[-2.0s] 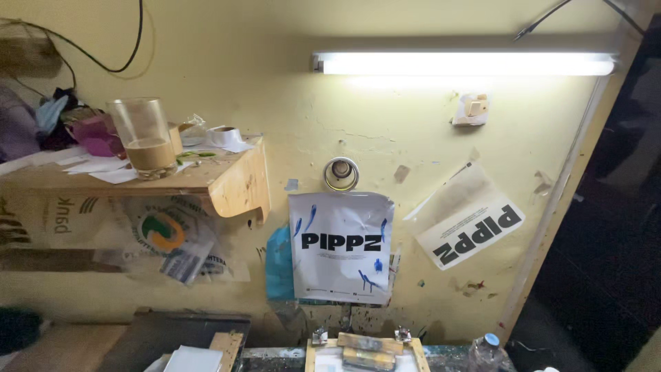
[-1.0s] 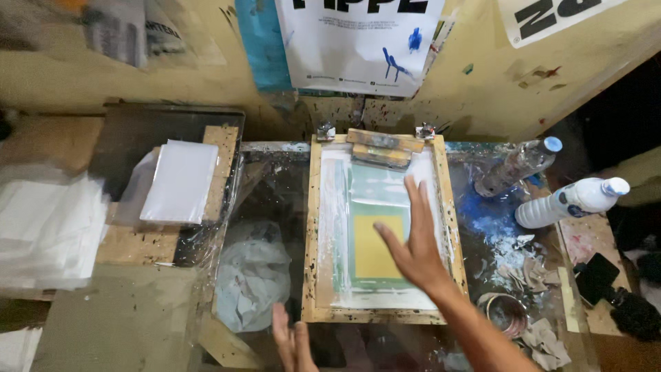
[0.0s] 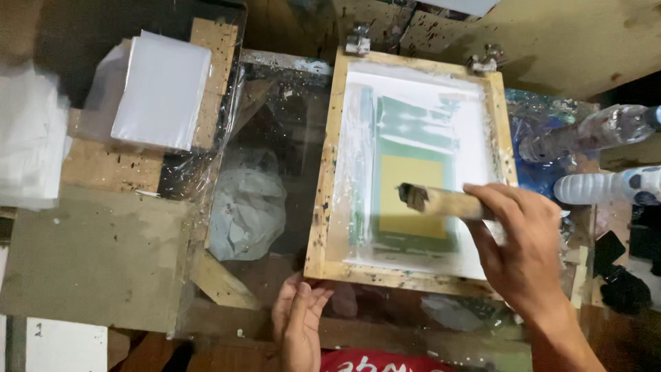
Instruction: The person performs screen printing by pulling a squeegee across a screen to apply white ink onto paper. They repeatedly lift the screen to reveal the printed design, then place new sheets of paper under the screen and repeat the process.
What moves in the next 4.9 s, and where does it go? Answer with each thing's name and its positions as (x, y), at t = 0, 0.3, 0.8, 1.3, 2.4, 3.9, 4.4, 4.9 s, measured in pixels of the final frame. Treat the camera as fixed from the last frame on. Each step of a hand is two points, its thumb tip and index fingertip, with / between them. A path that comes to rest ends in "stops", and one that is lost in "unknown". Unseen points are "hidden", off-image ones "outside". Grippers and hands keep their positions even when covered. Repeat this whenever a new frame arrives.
wooden squeegee: (454, 204) (541, 167) (641, 63) (639, 74) (618, 87) (635, 87) (596, 85) (533, 184)
wooden screen printing frame: (415, 176) (468, 155) (489, 119) (476, 126) (478, 147) (485, 137) (477, 124) (446, 159)
white-printed clear sheet: hidden hidden (407, 211) (407, 211) (407, 211) (412, 218) (273, 214) (163, 268)
left hand: (304, 292)/(310, 276) (313, 257)/(325, 230) (370, 155)/(373, 151) (342, 140)/(338, 129) (354, 141)/(356, 140) (373, 178)/(368, 187) (212, 213)/(205, 202) (165, 289)/(132, 282)
right hand: (467, 217)/(470, 191) (550, 183)/(588, 162) (642, 111)/outside (641, 114)/outside outside (646, 122)/outside (610, 126)/(652, 82) (550, 199)/(581, 186)

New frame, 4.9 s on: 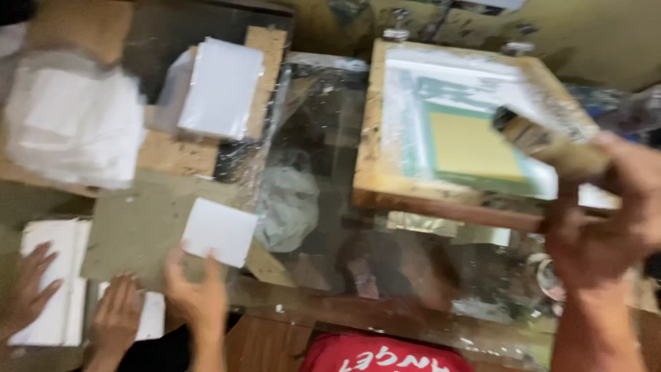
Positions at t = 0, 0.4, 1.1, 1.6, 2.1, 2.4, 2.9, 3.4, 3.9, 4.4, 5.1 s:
wooden squeegee: (558, 148) (504, 211) (461, 121) (444, 92) (433, 228) (431, 219) (437, 139) (424, 212) (430, 129) (423, 207) (453, 164)
wooden screen printing frame: (475, 134) (460, 157) (441, 163) (443, 167) (442, 156) (443, 154) (440, 159) (437, 156) (435, 154) (434, 156) (442, 153)
left hand: (217, 256)/(190, 248) (409, 284)/(384, 268) (397, 284)/(366, 274) (396, 285)/(371, 276) (397, 283)/(369, 281) (399, 282)/(371, 278) (391, 271)/(371, 269) (388, 265)/(380, 262) (389, 263)/(381, 266) (389, 263)/(382, 262) (396, 277)/(375, 273)
right hand: (575, 162)/(604, 147) (519, 232)/(534, 210) (470, 141)/(465, 124) (461, 109)/(450, 94) (440, 253)/(441, 223) (442, 241)/(439, 207) (455, 157)/(443, 131) (447, 228)/(427, 201) (441, 154)/(435, 121) (445, 226)/(429, 197) (466, 179)/(467, 156)

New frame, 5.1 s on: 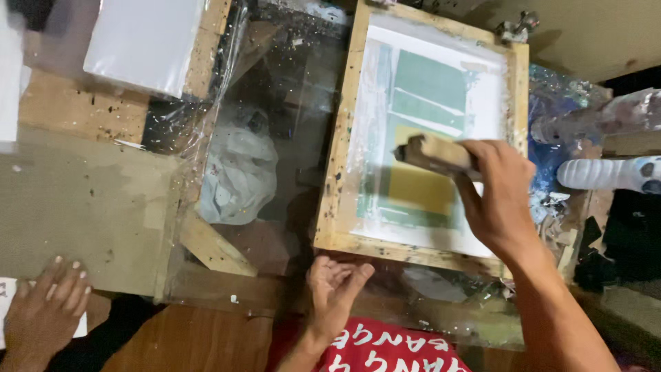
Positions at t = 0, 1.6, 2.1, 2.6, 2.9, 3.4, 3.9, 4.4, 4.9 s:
wooden squeegee: (444, 157) hidden hidden hidden outside outside outside (582, 170) (464, 66)
wooden screen printing frame: (429, 139) (556, 89) (547, 95) (539, 101) (534, 105) (550, 98) (550, 98) (537, 127) (422, 146)
white-printed clear sheet: hidden (503, 181) (492, 192) (279, 186) (277, 222) (326, 211) hidden hidden hidden
left hand: (368, 274)/(344, 268) (337, 122)/(345, 121) (386, 156)/(382, 155) (180, 184)/(171, 168) (265, 221)/(248, 207) (402, 224)/(395, 192) (406, 220)/(397, 191) (406, 264)/(381, 231) (360, 280)/(335, 268)
right hand: (456, 176)/(461, 150) outside unknown

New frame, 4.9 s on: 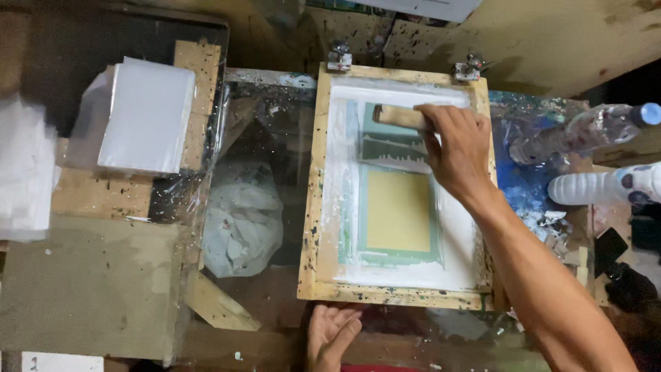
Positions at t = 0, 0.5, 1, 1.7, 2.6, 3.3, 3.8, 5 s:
wooden squeegee: (410, 118) (386, 116) (385, 268) (387, 232) (378, 123) (388, 274) (391, 147) (385, 184)
left hand: (354, 326)/(334, 315) (357, 326)/(343, 312) (354, 317)/(337, 321) (357, 311)/(342, 315) (355, 309)/(346, 302) (354, 312)/(341, 316) (356, 309)/(345, 305) (352, 301)/(343, 300)
right hand: (429, 136)/(418, 120) (403, 132)/(395, 117) (394, 292)/(391, 260) (411, 235)/(395, 214) (396, 139)/(385, 122) (399, 288)/(395, 264) (411, 165)/(396, 142) (395, 204)/(390, 173)

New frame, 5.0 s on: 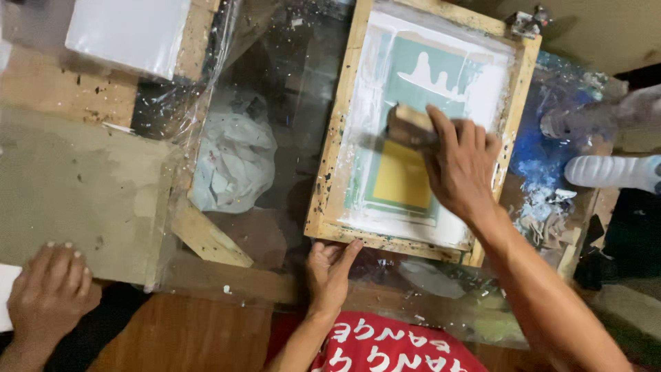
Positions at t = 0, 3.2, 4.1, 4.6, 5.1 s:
wooden squeegee: (421, 127) hidden (444, 52) (406, 210) (405, 209)
white-printed clear sheet: hidden (194, 210) (139, 227) hidden hidden
left hand: (358, 247)/(346, 245) (112, 215)/(87, 195) (365, 270)/(342, 251) (367, 267)/(347, 250) (356, 249)/(349, 244)

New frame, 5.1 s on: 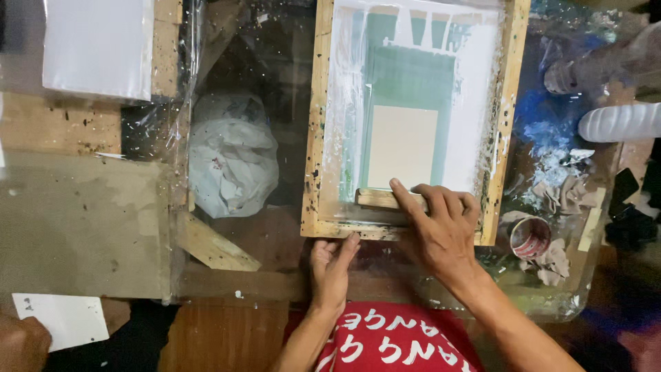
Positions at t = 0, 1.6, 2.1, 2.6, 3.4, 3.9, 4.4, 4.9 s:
wooden squeegee: (393, 199) hidden hidden outside (516, 97) (454, 145) (405, 90) (395, 204)
wooden screen printing frame: (411, 112) (467, 49) (467, 53) (467, 58) (432, 95) (418, 111) (412, 106) (407, 107)
white-printed clear sheet: hidden (393, 173) (393, 173) (394, 183) (178, 196) (172, 221) (172, 221) hidden
left hand: (354, 244)/(347, 239) (347, 119)/(351, 118) (303, 122)/(302, 119) (303, 130)/(296, 125) (113, 227)/(73, 221) (375, 276)/(347, 262) (371, 266)/(348, 246) (357, 248)/(349, 246)
right hand: (400, 225)/(397, 189) (642, 142)/outside unknown

